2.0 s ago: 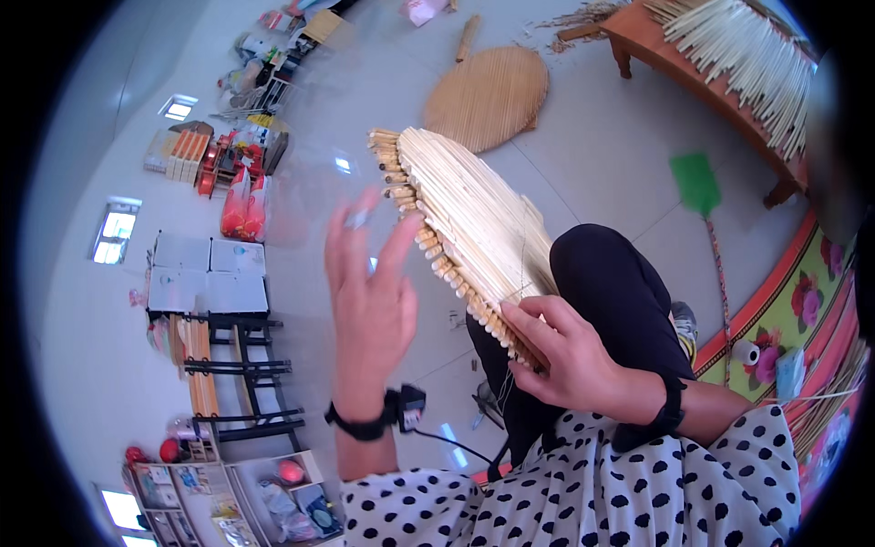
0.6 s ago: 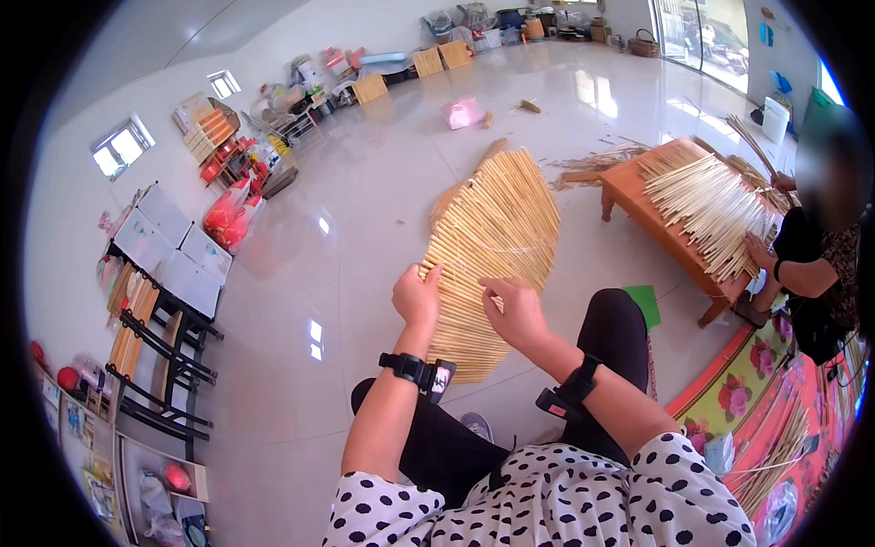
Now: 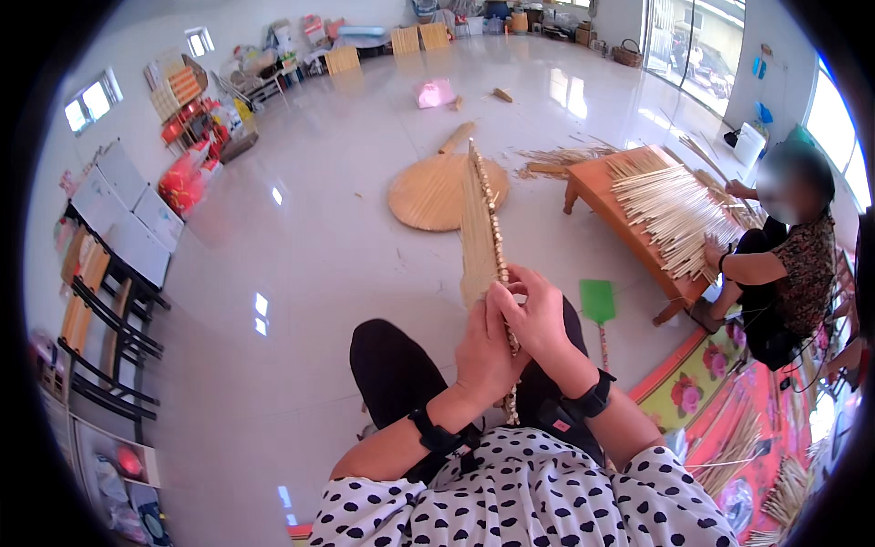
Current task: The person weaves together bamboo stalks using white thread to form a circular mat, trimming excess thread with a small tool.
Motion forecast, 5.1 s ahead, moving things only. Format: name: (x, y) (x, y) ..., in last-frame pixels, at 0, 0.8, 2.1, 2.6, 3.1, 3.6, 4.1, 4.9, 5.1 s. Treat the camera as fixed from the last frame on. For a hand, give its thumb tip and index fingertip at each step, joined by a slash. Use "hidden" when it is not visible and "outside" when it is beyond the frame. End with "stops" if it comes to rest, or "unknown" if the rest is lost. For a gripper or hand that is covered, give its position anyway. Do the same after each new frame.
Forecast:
large unfinished round bamboo mat: (483, 253) (532, 283) (513, 282) (514, 280) (514, 278) (505, 277) stops
dark metal pliers: hidden hidden (383, 324) (521, 349) (540, 343) (535, 343) (454, 352) (373, 439) (374, 436)
needle with white thread: hidden hidden (536, 313) (536, 313) (534, 313) (533, 314) (458, 321) (485, 326) (491, 327)
left hand: (531, 343)/(501, 290) (386, 347)/(377, 332) (385, 349)/(393, 326) (508, 378)/(494, 382) (526, 370)/(517, 367) (523, 374)/(521, 358) (445, 375)/(438, 374) (375, 437)/(370, 430) (385, 375)/(385, 366)
right hand: (500, 286)/(510, 267) (570, 304)/(575, 296) (544, 325)/(559, 299) (545, 319)/(555, 296) (544, 321)/(556, 299) (536, 320)/(549, 300) (555, 302)/(563, 270) (503, 346)/(494, 346) (488, 354)/(480, 351)

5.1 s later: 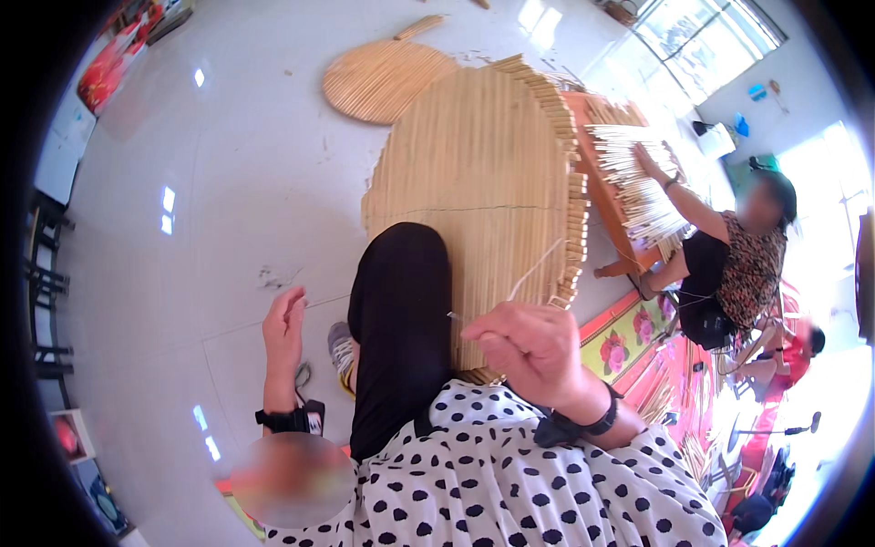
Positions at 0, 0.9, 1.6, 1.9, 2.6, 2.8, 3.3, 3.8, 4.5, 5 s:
large unfinished round bamboo mat: (481, 212) (481, 203) (467, 186) (455, 180) (428, 170) (422, 170) (414, 172) (450, 181) (450, 204) (443, 201)
needle with white thread: (499, 304) (417, 311) (487, 248) (300, 274) (504, 253) (503, 254) (517, 223) (491, 252) (385, 354) (393, 343)
left hand: (300, 313)/(300, 299) (259, 368)/(261, 365) (436, 266)/(435, 258) (145, 290)/(144, 295) (450, 275)/(436, 293) (432, 236)/(424, 277) (457, 231)/(434, 262) (434, 341)/(430, 323) (313, 303)/(318, 303) (357, 284)/(366, 299)
right hand: (480, 336)/(471, 332) (537, 272)/(560, 244) (495, 289)/(525, 247) (489, 293)/(519, 264) (483, 312)/(505, 266) (478, 309)/(502, 251) (474, 316)/(494, 232) (493, 287)/(510, 226) (530, 265)/(534, 243) (555, 261)/(563, 232)

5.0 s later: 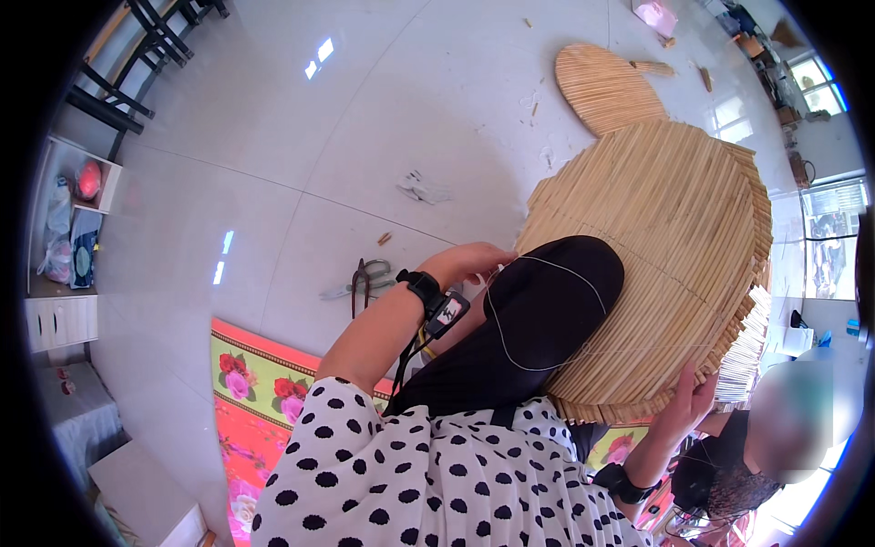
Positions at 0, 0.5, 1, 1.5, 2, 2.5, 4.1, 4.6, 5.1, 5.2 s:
large unfinished round bamboo mat: (654, 260) (660, 261) (662, 272) (662, 272) (662, 272) (662, 272) (666, 273) (661, 266) (664, 271) (664, 273)
needle with white thread: (506, 328) (507, 339) (503, 342) (497, 328) (516, 311) (625, 322) hidden (608, 370) (687, 342) (686, 341)
left hand: (512, 257)/(508, 274) (503, 236)/(507, 245) (453, 284)/(468, 274) (464, 292)/(468, 291) (523, 211)/(524, 230) (570, 232)/(595, 225) unknown
right hand: (690, 366)/(705, 348) (685, 365)/(701, 345) (721, 383)/(751, 366) (729, 384)/(753, 365) (646, 382)/(655, 348) (648, 367)/(652, 365) (670, 369)/(690, 357) (664, 361)/(689, 347) (663, 369)/(689, 353) (665, 369)/(688, 353)

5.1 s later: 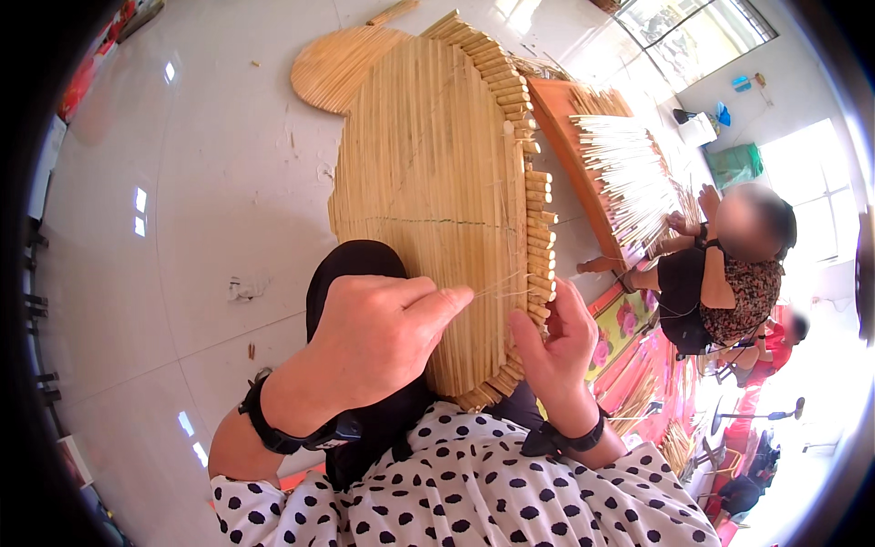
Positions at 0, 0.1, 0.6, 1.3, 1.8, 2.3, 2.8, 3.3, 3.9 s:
large unfinished round bamboo mat: (440, 216) (442, 217) (441, 215) (441, 215) (441, 215) (441, 216) (442, 216) (442, 217) (370, 221)
needle with white thread: (495, 286) (496, 283) (497, 280) (495, 280) (497, 281) (496, 280) (497, 279) (501, 278) (384, 336)
left hand: (439, 317)/(458, 296) (435, 316)/(458, 291) (436, 310)/(458, 285) (434, 312)/(456, 285) (436, 315)/(456, 284) (434, 315)/(457, 285) (438, 314)/(458, 282) (443, 304)/(435, 301) (356, 336)/(374, 325)
right hand: (513, 313)/(532, 275) (514, 312)/(532, 276) (514, 314)/(526, 275) (515, 314)/(526, 277) (512, 314)/(527, 275) (513, 314)/(525, 278) (514, 314)/(526, 277) (512, 316)/(522, 283) (436, 387)/(443, 302)

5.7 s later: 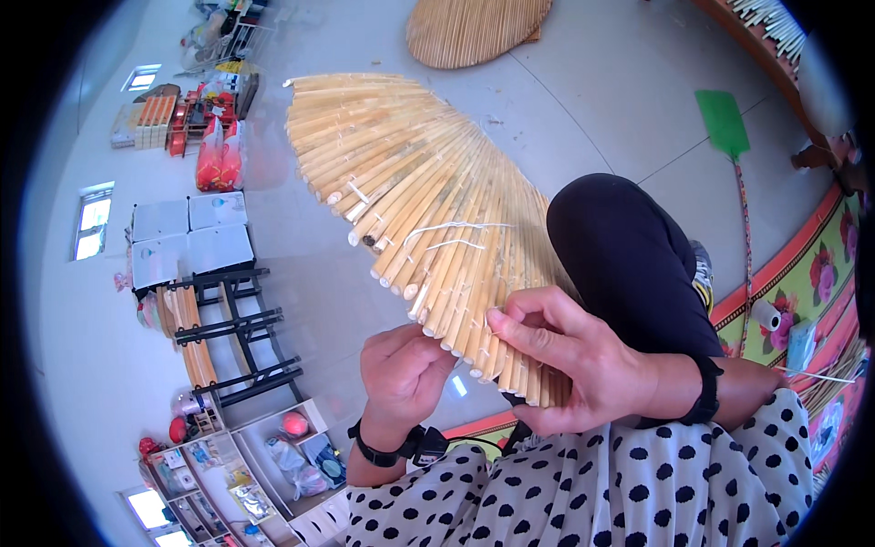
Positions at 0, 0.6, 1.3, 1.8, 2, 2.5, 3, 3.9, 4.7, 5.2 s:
large unfinished round bamboo mat: (431, 226) (434, 220) (453, 205) (451, 209) (479, 200) (518, 134) (576, 65) (583, 119) (609, 111) (570, 130)
dark metal pliers: hidden hidden hidden hidden hidden hidden hidden (447, 382) (500, 328) (433, 294)
needle with white thread: hidden hidden (496, 381) (443, 364) (469, 350) hidden hidden hidden hidden hidden
left hand: (453, 341)/(452, 340) (456, 341)/(449, 346) (443, 324)/(409, 294) (352, 237)/(336, 179) (375, 234)/(360, 189) (465, 198)/(447, 173) (584, 239)/(552, 184) (670, 265)/(646, 203) (512, 336)/(500, 335) (435, 299)/(442, 287)
right hand: (523, 409)/(493, 315) (532, 402)/(500, 310) (539, 372)/(507, 291) (540, 287)/(488, 237) (576, 208)/(541, 176) (574, 33)/(544, 15) (603, 98)/(557, 81) (665, 127)/(692, 129) (723, 170)/(745, 132) (659, 222)/(669, 206)

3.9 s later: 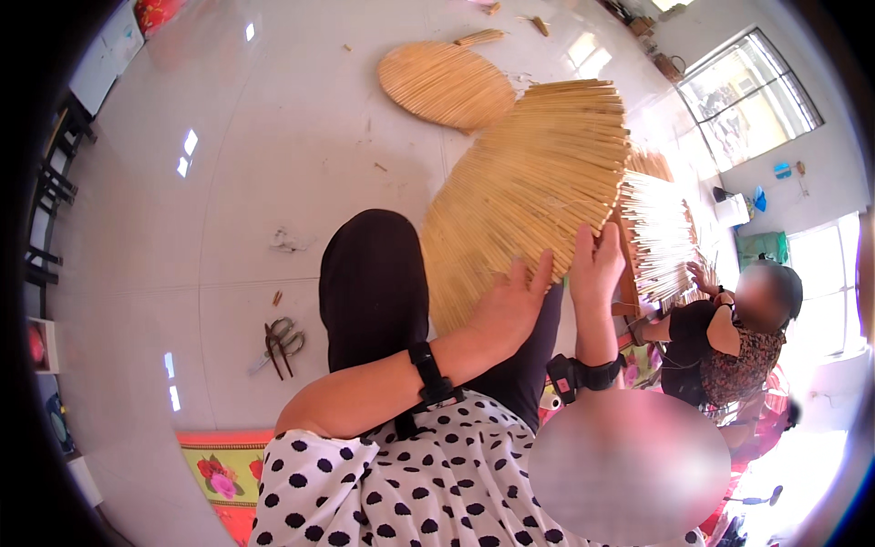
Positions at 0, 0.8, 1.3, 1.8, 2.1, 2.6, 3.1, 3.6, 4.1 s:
large unfinished round bamboo mat: (526, 198) (533, 206) (527, 197) (524, 178) (527, 177) (525, 174) (501, 172) (511, 179) (511, 179)
dark metal pliers: (275, 347) (281, 339) (283, 254) (509, 284) (520, 283) (527, 280) (471, 270) (467, 280) (276, 321)
needle with white thread: hidden hidden hidden (541, 247) (541, 247) (544, 250) (463, 239) (490, 241) (523, 259)
left hand: (538, 306)/(546, 260) (294, 351)/(280, 346) (282, 259)/(294, 253) (507, 309)/(506, 302) (516, 310)/(516, 300) (527, 309)/(522, 299) (473, 298)/(464, 298) (461, 323)/(445, 317) (284, 330)/(278, 334)
right hand: (584, 226)/(593, 236) (594, 265)/(613, 255) (563, 267)/(571, 262) (564, 243)/(571, 241) (565, 241)/(572, 241) (563, 242)/(570, 241) (548, 239)/(561, 240) (516, 275)/(522, 245) (535, 279)/(519, 288)

